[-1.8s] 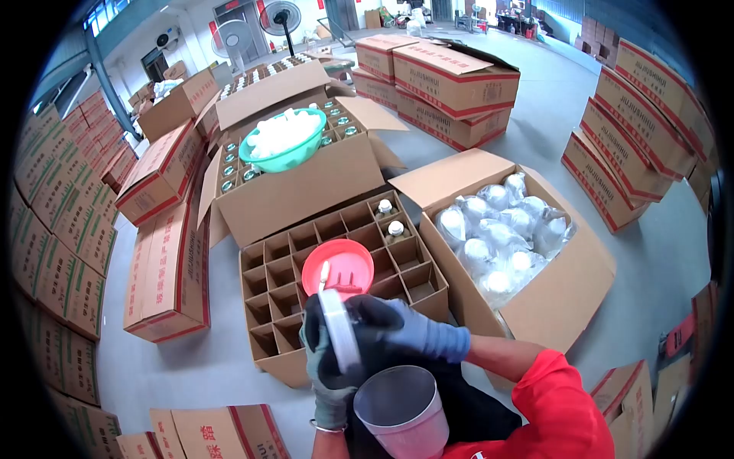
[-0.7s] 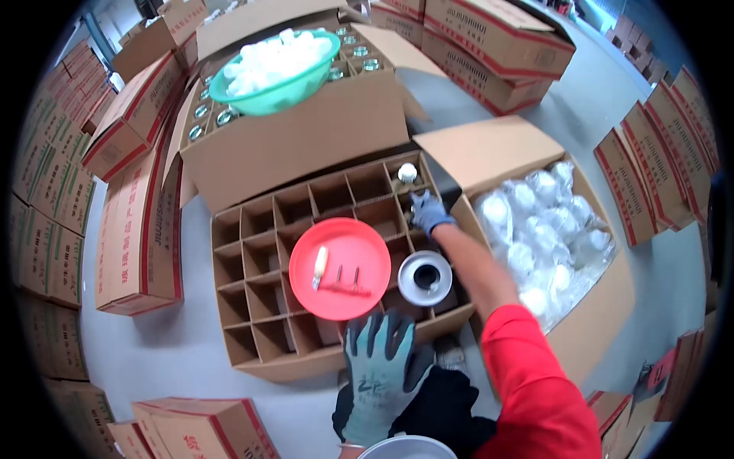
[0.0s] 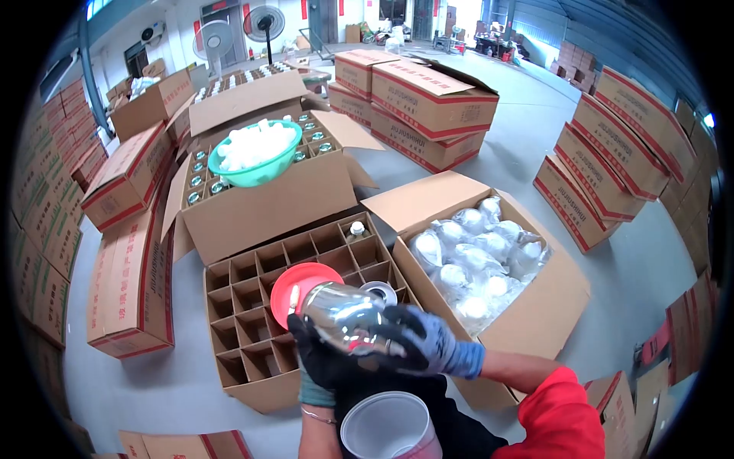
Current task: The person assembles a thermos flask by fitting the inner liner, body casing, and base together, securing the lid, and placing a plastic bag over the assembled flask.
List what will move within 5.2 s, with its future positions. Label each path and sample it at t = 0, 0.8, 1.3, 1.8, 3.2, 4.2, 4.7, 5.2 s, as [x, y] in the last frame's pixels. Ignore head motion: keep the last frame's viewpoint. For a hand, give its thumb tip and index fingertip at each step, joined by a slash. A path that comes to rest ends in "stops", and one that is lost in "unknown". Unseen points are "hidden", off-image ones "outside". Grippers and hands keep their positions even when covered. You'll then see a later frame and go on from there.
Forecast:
white thermos casing with handle: [391, 429] outside [338, 456] [326, 450] [325, 445] [331, 433] [363, 433] [398, 447]
round white thermos base: [378, 295] [378, 295] [378, 295] [378, 295] [378, 295] [378, 295] [378, 295] [361, 300]
silver glass thermos liner: [350, 320] [369, 414] [377, 448] [360, 431] [350, 435] hidden hidden [385, 429]
white thermos cup lid: hidden hidden outside outside [408, 450] [403, 417] outside outside
left hand: [316, 335]/[324, 306] [336, 449]/[323, 427] outside outside/[317, 449] outside/[319, 445] [317, 452]/[306, 435] [339, 428]/[341, 397] [356, 368]/[339, 341]
right hand: [384, 358]/[378, 323] outside/[423, 454] outside/[410, 439] outside/[340, 430] [421, 452]/[413, 439] [430, 427]/[413, 393] [425, 410]/[421, 402] [373, 310]/[355, 290]

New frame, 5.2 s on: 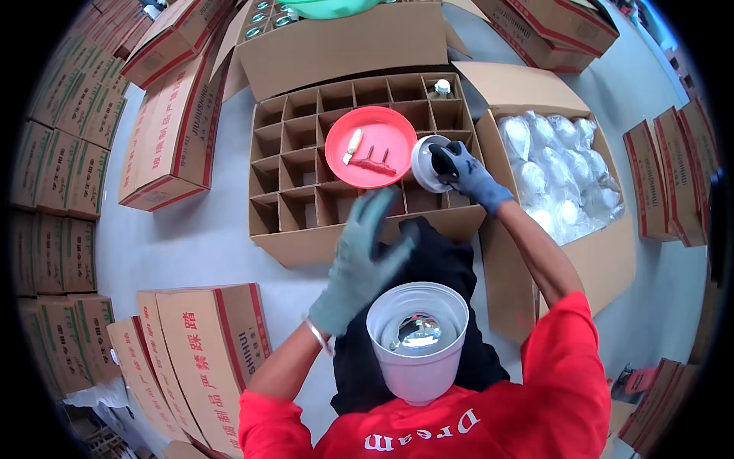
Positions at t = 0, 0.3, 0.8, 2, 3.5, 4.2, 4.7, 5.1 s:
white thermos casing with handle: [419, 353] [419, 353] [427, 362] [434, 383] [417, 406] [447, 376] [460, 369] [445, 362]
round white thermos base: [434, 163] [458, 181] [446, 331] [486, 390] [462, 413] [510, 387] [524, 383] [513, 363]
white thermos cup lid: [420, 400] [420, 400] [425, 408] hidden hidden [388, 403] [392, 400] [384, 402]
left hand: [418, 245]/[406, 202] [462, 234]/[449, 171] [427, 362]/[449, 322] [419, 365]/[413, 354] [416, 366]/[428, 365] [425, 368]/[437, 357] [435, 364]/[450, 348] [412, 343]/[421, 328]
right hand: [445, 179]/[431, 148] [455, 191]/[449, 152] [483, 259]/[466, 246] [491, 414]/[509, 372] [459, 455]/[440, 431] [512, 409]/[500, 362] [531, 394]/[508, 351] [531, 399]/[524, 318]

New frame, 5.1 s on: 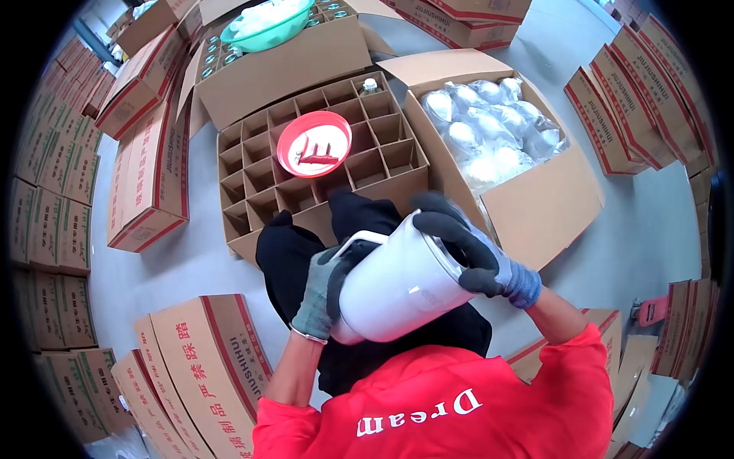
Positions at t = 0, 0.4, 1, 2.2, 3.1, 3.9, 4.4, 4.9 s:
white thermos casing with handle: [397, 285] [353, 240] [298, 307] [289, 251] [394, 317] stops
round white thermos base: [445, 249] [400, 209] [296, 260] [306, 208] hidden hidden hidden hidden
white thermos cup lid: [345, 330] hidden hidden hidden [372, 248] stops
red two-pronged wrench: [319, 158] [319, 158] [307, 155] [303, 168] [317, 147] stops
clear plastic bag: hidden hidden hidden [415, 111] [463, 143] [337, 89] [330, 156] [389, 303]
left hand: [354, 262]/[360, 249] [286, 229]/[295, 216] [244, 290]/[252, 278] [230, 251]/[235, 244] [336, 280]/[325, 235] [333, 146]/[331, 134] [288, 167]/[310, 161] [349, 389]/[362, 378]
right hand: [463, 262]/[431, 199] [396, 199]/[384, 156] [314, 156]/[318, 146] [295, 182]/[297, 166] [464, 141]/[474, 131] [342, 26]/[332, 37] [390, 161]/[392, 123] [450, 344]/[439, 330]

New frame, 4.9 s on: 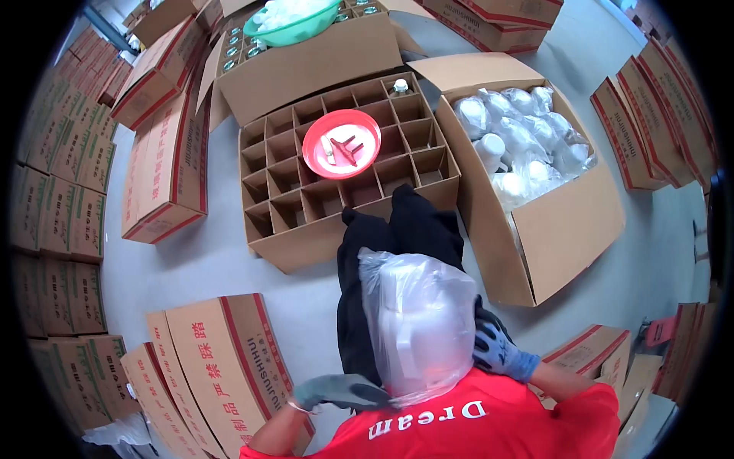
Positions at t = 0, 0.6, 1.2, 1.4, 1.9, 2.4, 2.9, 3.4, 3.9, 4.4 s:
white thermos casing with handle: [422, 342] [429, 299] [559, 146] [559, 161] [558, 162] [558, 162] [558, 162] [558, 162] hidden hidden
white thermos cup lid: [411, 287] [366, 236] [560, 130] [564, 157] [562, 159] [560, 162] [560, 162] hidden hidden hidden
clear plastic bag: [419, 321] [428, 282] [561, 139] [561, 157] [557, 162] [557, 162] [557, 162] [557, 162] hidden hidden
clear plastic bag: hidden hidden [586, 146] [579, 146] [572, 116] [518, 188] stops
white thermos cup lid: hidden [579, 152] [579, 152] [579, 152] [579, 145] [579, 138] [516, 90] [428, 174] [430, 328] hidden
white thermos casing with handle: hidden [567, 165] [567, 165] [567, 165] [567, 165] [567, 165] [570, 164] [578, 115] [396, 185] [412, 314]
round white thermos base: hidden hidden hidden hidden hidden hidden hidden hidden [327, 149] [413, 272]
left hand: [375, 406]/[387, 394] [369, 293]/[366, 270] [542, 145]/[543, 140] [543, 162]/[542, 155] [557, 116]/[556, 116] [473, 143]/[474, 128] [504, 91]/[503, 93] [423, 166]/[416, 167] [286, 208]/[311, 174] [370, 258]/[392, 262]
right hand: [472, 362]/[464, 348] [549, 233]/[560, 211] [590, 160]/[597, 152] [582, 157]/[588, 149] [590, 106]/[587, 104] [572, 142]/[586, 134] [571, 133]/[577, 131] [596, 110]/[608, 94] [480, 238]/[493, 195] [477, 296]/[476, 254]

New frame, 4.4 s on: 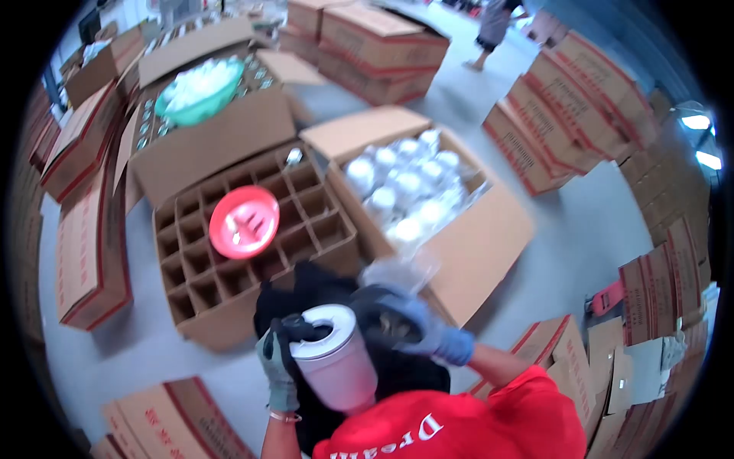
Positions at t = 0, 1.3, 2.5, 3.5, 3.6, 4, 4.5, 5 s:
clear plastic bag: [399, 273] [321, 260] [323, 275] [323, 275] [323, 275] [323, 275] hidden hidden
white thermos casing with handle: [337, 367] [330, 356] [312, 335] [312, 315] [297, 310] [295, 286] [289, 306] [324, 342]
round white thermos base: [322, 330] [305, 321] [280, 293] [307, 219] stops
silver glass thermos liner: [294, 157] [294, 157] [294, 157] [294, 157] [294, 157] [292, 165] [264, 187] [275, 301]
left hand: [280, 325]/[301, 325] [272, 320]/[273, 298] [270, 308]/[268, 280] [253, 269]/[281, 273] [251, 263]/[273, 267] [243, 250]/[256, 252] [241, 221]/[231, 208] [264, 310]/[238, 265]
right hand: [374, 337]/[362, 305] [340, 273]/[341, 271] [312, 293]/[294, 254] [300, 216]/[305, 206] [297, 202]/[300, 187] [292, 168]/[290, 154] [300, 179]/[302, 155] [361, 301]/[353, 275]

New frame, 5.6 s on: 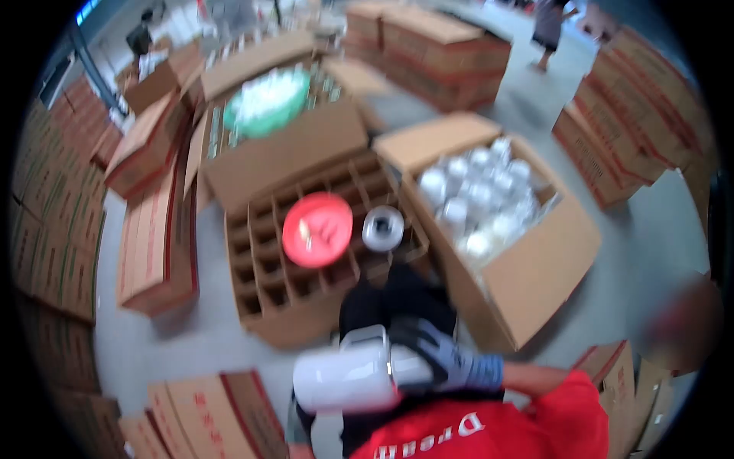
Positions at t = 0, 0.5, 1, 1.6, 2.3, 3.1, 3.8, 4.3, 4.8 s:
white thermos cup lid: hidden [395, 396] [395, 396] [399, 398] [376, 345] [394, 387] [406, 414] stops
white thermos casing with handle: [347, 378] [332, 379] [324, 363] [330, 368] [325, 358] [390, 343] [390, 366] stops
round white thermos base: [383, 228] [383, 228] [383, 228] [383, 228] [383, 228] [381, 230] [358, 268] [331, 261] [331, 259]
silver glass thermos liner: [364, 341] [379, 357] [356, 334] [369, 356] hidden hidden [386, 339] stops
left hand: [327, 379]/[315, 356] [335, 394]/[321, 366] [347, 387]/[327, 361] [334, 391]/[323, 371] [318, 381]/[306, 361] [400, 333]/[389, 321] [379, 298]/[358, 257] [286, 266]/[332, 247] [323, 274]/[341, 244]
right hand: [408, 387]/[396, 337] [376, 394]/[351, 337] [338, 370]/[328, 314] [402, 414]/[389, 382] [396, 365]/[386, 317] [379, 234]/[369, 224] [364, 263]/[348, 253] [371, 281]/[339, 278] [352, 278]/[344, 235]

